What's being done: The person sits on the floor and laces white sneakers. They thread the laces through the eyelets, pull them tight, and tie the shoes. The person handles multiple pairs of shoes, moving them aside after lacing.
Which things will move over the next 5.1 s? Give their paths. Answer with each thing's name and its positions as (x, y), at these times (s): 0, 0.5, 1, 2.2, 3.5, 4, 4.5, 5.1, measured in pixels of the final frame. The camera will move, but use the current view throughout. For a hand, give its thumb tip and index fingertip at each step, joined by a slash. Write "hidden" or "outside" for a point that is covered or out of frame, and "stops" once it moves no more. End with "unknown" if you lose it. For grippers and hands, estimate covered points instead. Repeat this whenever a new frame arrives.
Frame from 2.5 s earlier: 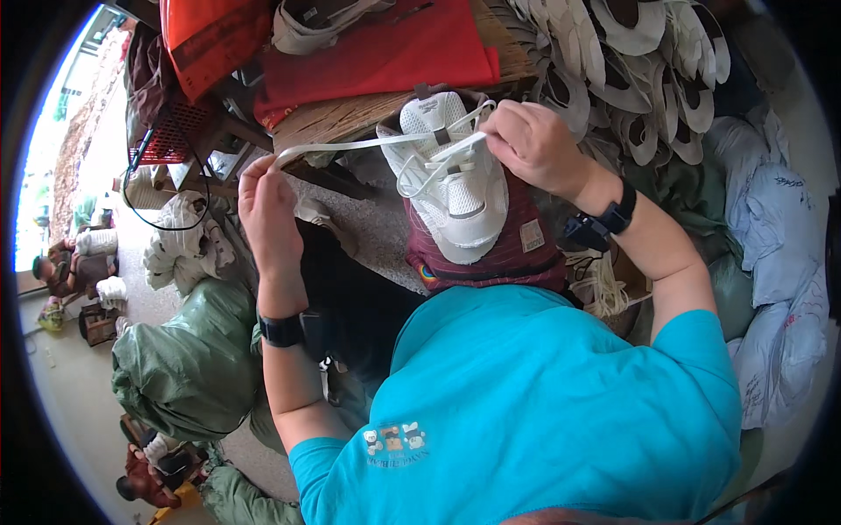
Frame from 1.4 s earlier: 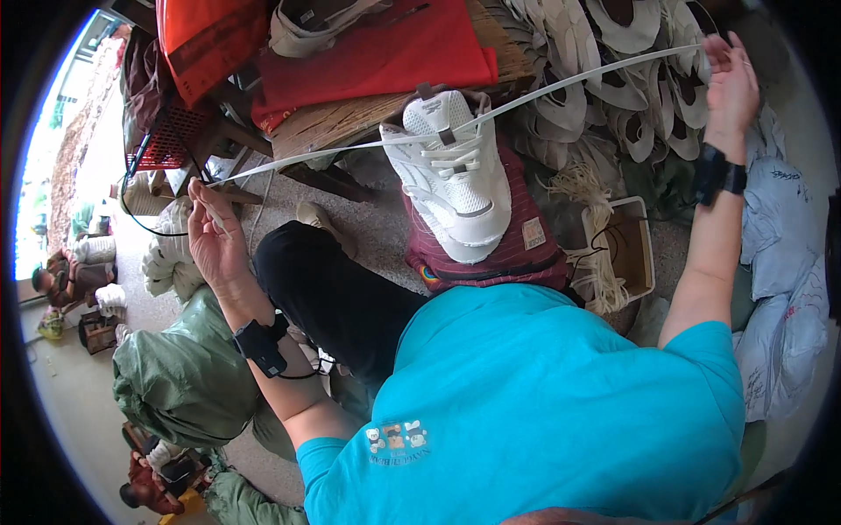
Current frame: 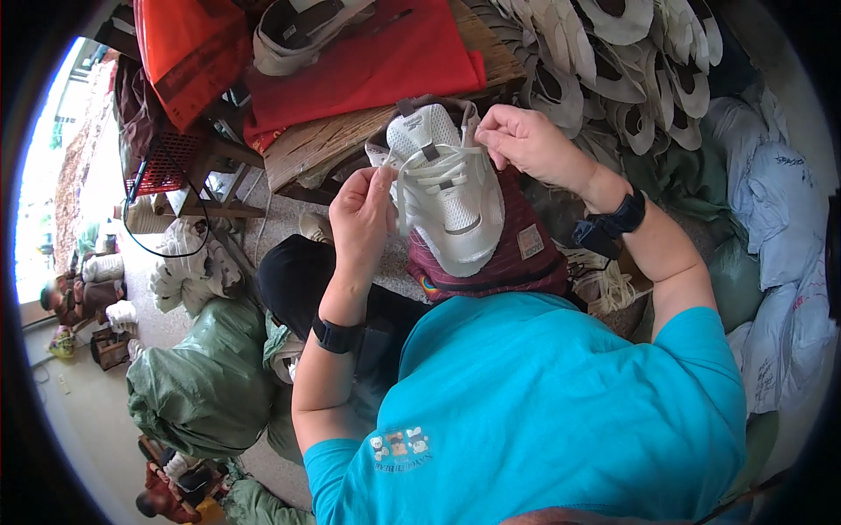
white shoelace: (436, 168) (435, 164) (435, 166) (418, 163) (437, 153) stops
left hand: (384, 170)/(398, 179) (390, 176)/(396, 187) (395, 176)/(392, 188) (372, 58)/(381, 58) (363, 163)/(372, 170) (373, 175)/(376, 184) (375, 171)/(372, 181) (382, 164)/(378, 149)
right hand: (482, 134)/(479, 136) (479, 138)/(484, 133) (480, 144)/(464, 120) (403, 100)/(396, 113) (486, 122)/(486, 118) (484, 129)/(484, 125) (475, 124)/(464, 111) (479, 125)/(471, 120)

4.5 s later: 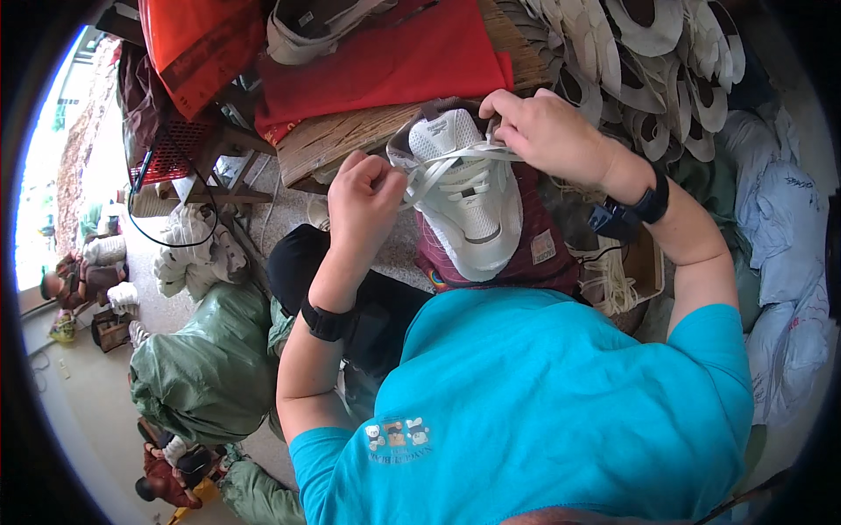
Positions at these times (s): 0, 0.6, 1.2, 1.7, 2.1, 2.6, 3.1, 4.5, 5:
white sneaker upper: (464, 192) (466, 192) (463, 192) (474, 192) (456, 190) outside outside outside outside
white shoelace: (455, 159) (459, 155) (458, 160) (466, 162) (429, 225) hidden hidden hidden hidden
white sneaker upper: hidden hidden hidden hidden hidden hidden (419, 345) (202, 319) (340, 216)
white sneaker upper: hidden hidden hidden hidden hidden hidden (401, 338) (224, 321) (315, 240)
white shoelace: hidden hidden hidden hidden hidden hidden (391, 289) hidden (340, 284)
left hand: (395, 171)/(391, 180) (403, 164)/(399, 148) (394, 103)/(391, 106) (397, 137)/(424, 129) (367, 156)/(385, 117) (281, 332)/(285, 325) (401, 351)/(401, 358) (184, 363)/(206, 341) (228, 198)/(269, 180)
right hand: (500, 130)/(490, 115) (505, 131)/(495, 124) (457, 90)/(463, 96) (487, 116)/(467, 133) (506, 96)/(444, 116) (324, 14)/(341, 1) outside (575, 496)/(475, 517) (351, 153)/(321, 124)

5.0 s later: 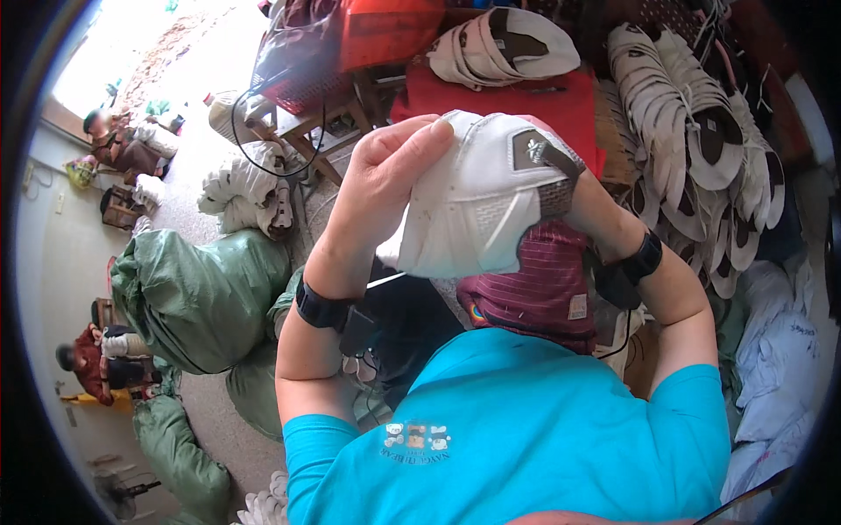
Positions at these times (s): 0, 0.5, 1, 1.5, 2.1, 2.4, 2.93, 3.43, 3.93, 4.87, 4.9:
white sneaker upper: (493, 190) (626, 179) (558, 229) (542, 243) stops
white sneaker upper: (434, 210) (384, 121) (421, 115) (431, 123) stops
white shoelace: (386, 280) (505, 253) (489, 264) (362, 291) (535, 248) (505, 204) (511, 162) (503, 120) (505, 147) (506, 156) (505, 156)
left hand: (438, 125)/(466, 135) (350, 96)/(372, 97) (501, 143)/(495, 131) (539, 235)/(514, 177) (513, 249)/(527, 249) (493, 210)/(510, 225) (370, 236)/(379, 243) (351, 126)/(358, 127) (412, 55)/(420, 57) (461, 52)/(466, 51) (460, 52)/(463, 51)
right hand: (517, 155)/(498, 127) (676, 133)/(637, 127) (585, 160)/(562, 181) (563, 175)/(564, 189) (556, 196)/(551, 186) (538, 195)/(505, 197) (645, 46)/(634, 48) (634, 37)/(631, 28) (492, 43)/(489, 39) (479, 38)/(469, 43) (478, 38)/(467, 43)

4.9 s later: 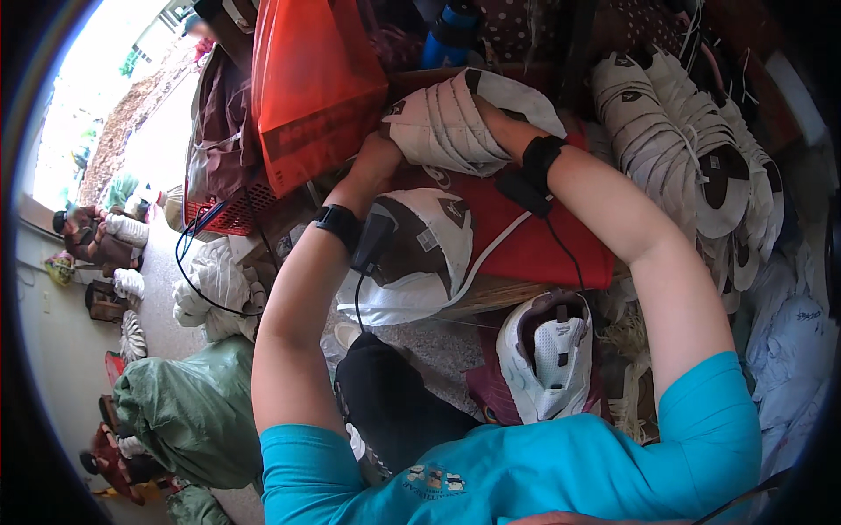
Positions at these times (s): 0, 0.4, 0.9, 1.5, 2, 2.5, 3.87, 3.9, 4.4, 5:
white sneaker upper: (506, 110) (504, 108) (512, 109) (522, 143) stops
white shoelace: (494, 245) (494, 241) (334, 196) (361, 200) (618, 169) (650, 259) stops
white shoelace: hidden hidden hidden hidden hidden hidden (590, 406) (587, 408) (587, 368) (550, 377)
stack of nested white sneaker uppers: (440, 126) (436, 126) (437, 130) (446, 145) stops
left hand: (422, 129)/(426, 122) (395, 141)/(399, 134) (203, 288)/(201, 284) (221, 309)/(219, 308) (327, 314)/(325, 298) (541, 320)/(531, 296) (581, 414)/(590, 386) (580, 419)/(590, 395) (523, 410)/(531, 409) (536, 380)/(535, 369)
right hand: (442, 103)/(429, 110) (458, 96)/(442, 105) (446, 115)/(443, 112) (656, 86)/(662, 82) (685, 221)/(683, 206) (637, 337)/(638, 331) (605, 409)/(593, 402) (605, 411)/(593, 406) (656, 331)/(654, 325) (570, 377)/(570, 374)

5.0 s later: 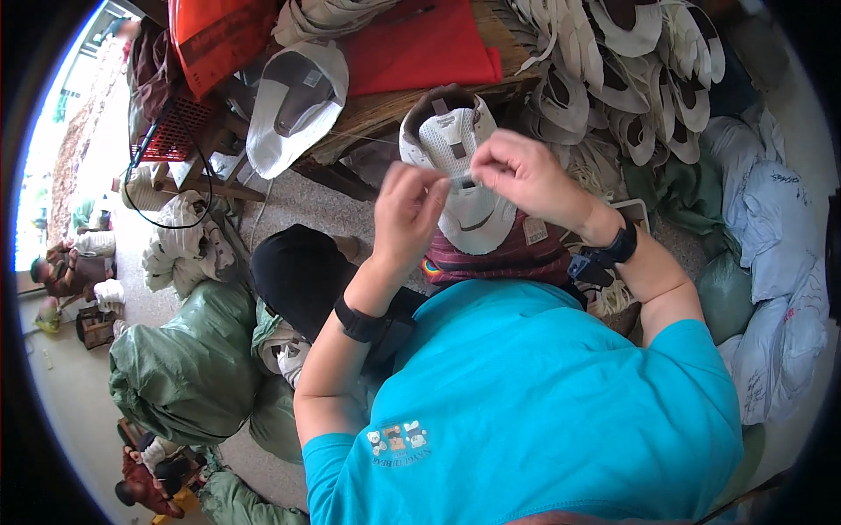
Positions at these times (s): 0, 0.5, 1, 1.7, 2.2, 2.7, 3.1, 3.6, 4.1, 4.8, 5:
white sneaker upper: (457, 164) (475, 176) (465, 170) (464, 165) (463, 168) stops
white shoelace: (460, 177) (447, 88) (472, 83) (500, 176) (493, 181) (478, 180) (469, 180) (426, 190) (470, 177) stops
left hand: (445, 184)/(442, 174) (444, 131)/(431, 118) (416, 139)/(415, 139) (475, 206)/(461, 181) (477, 209)/(470, 182) (477, 204)/(463, 179) (464, 189)/(460, 177) (223, 267)/(220, 265) (311, 224)/(314, 208) (427, 192)/(427, 176) (434, 194)/(436, 190)
right hand: (481, 171)/(480, 167) (461, 96)/(465, 89) (479, 92)/(478, 93) (497, 179)/(503, 175) (489, 185)/(492, 182) (483, 181)/(486, 174) (483, 181)/(481, 172) (532, 186)/(533, 180) (602, 175)/(592, 171) (613, 183)/(607, 184) (540, 146)/(534, 147)

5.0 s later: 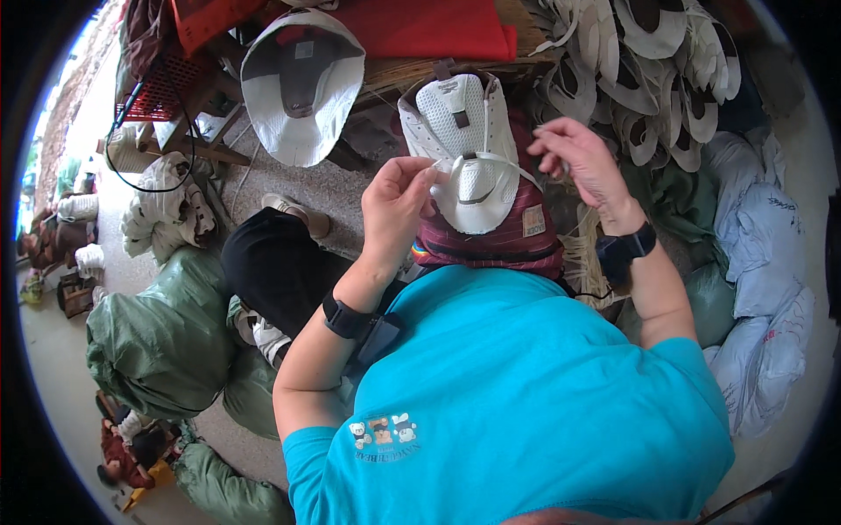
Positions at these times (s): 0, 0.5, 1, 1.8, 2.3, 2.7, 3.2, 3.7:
white shoelace: (470, 156) (470, 155) (460, 159) (474, 158) (474, 156) (478, 154) (480, 152) (493, 153)
left hand: (429, 171)/(431, 167) (441, 161)/(438, 169) (442, 165)/(437, 159) (430, 176)/(435, 150) (444, 171)/(438, 155) (450, 142)/(441, 141) (471, 126)/(464, 122) (465, 125)/(466, 122)
right hand: (546, 133)/(539, 133) (501, 151)/(506, 143) (496, 168)/(481, 140) (502, 155)/(489, 131) (506, 151)/(486, 126) (510, 152)/(490, 124) (501, 161)/(495, 130) (494, 143)/(502, 129)

